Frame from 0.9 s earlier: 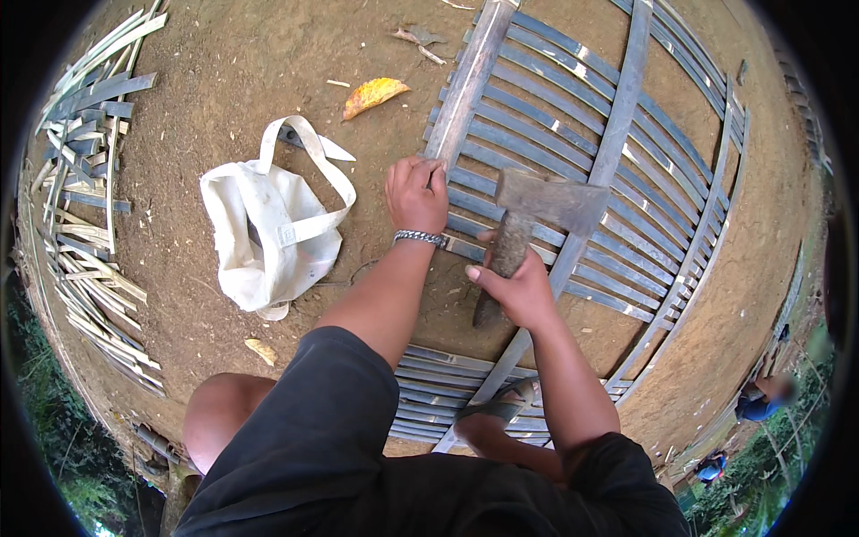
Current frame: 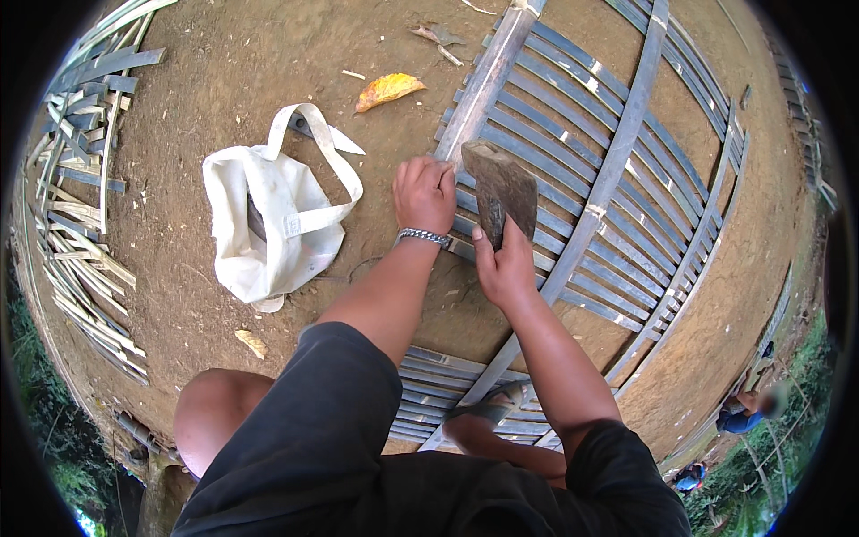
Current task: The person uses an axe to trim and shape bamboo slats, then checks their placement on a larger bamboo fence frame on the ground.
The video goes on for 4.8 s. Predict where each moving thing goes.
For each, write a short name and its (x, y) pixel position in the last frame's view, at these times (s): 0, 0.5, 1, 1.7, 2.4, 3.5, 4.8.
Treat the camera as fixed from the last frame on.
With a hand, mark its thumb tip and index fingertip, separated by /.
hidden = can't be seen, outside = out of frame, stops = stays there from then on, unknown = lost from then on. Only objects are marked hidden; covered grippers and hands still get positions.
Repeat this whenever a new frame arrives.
axe with wooden handle: (499, 199) (474, 194) (504, 200) (490, 198) (482, 190) (522, 304) (476, 314)
left hand: (448, 173)/(448, 169) (447, 174)/(446, 172) (419, 180)/(414, 159) (418, 180)/(417, 160) (419, 180)/(419, 162) (243, 184)/(248, 178) (274, 176)/(280, 165)
right hand: (478, 233)/(498, 197) (480, 230)/(492, 195) (486, 234)/(502, 197) (474, 234)/(488, 200) (472, 227)/(491, 196) (492, 327)/(510, 308) (458, 348)/(471, 326)

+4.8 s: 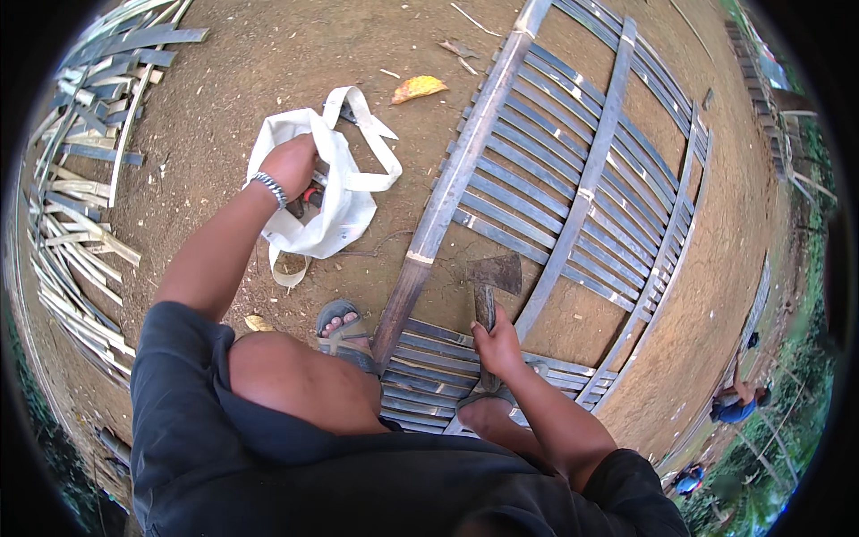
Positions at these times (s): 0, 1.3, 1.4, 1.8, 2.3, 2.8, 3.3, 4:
axe with wooden handle: (489, 291) (498, 262) (500, 253) (495, 240) (500, 227) (497, 207) (478, 192) (488, 191)
left hand: (307, 155)/(311, 148) (452, 181)/(448, 179) (452, 179)/(449, 177) (452, 179)/(451, 177) (454, 178)/(452, 177) (454, 180)/(453, 179) (454, 179)/(452, 180) (434, 185)/(433, 167)
right hand: (474, 324)/(484, 305) (478, 284)/(487, 267) (481, 277)/(490, 259) (478, 265)/(490, 248) (489, 263)/(502, 237) (486, 238)/(497, 203) (486, 226)/(492, 191) (487, 226)/(497, 190)

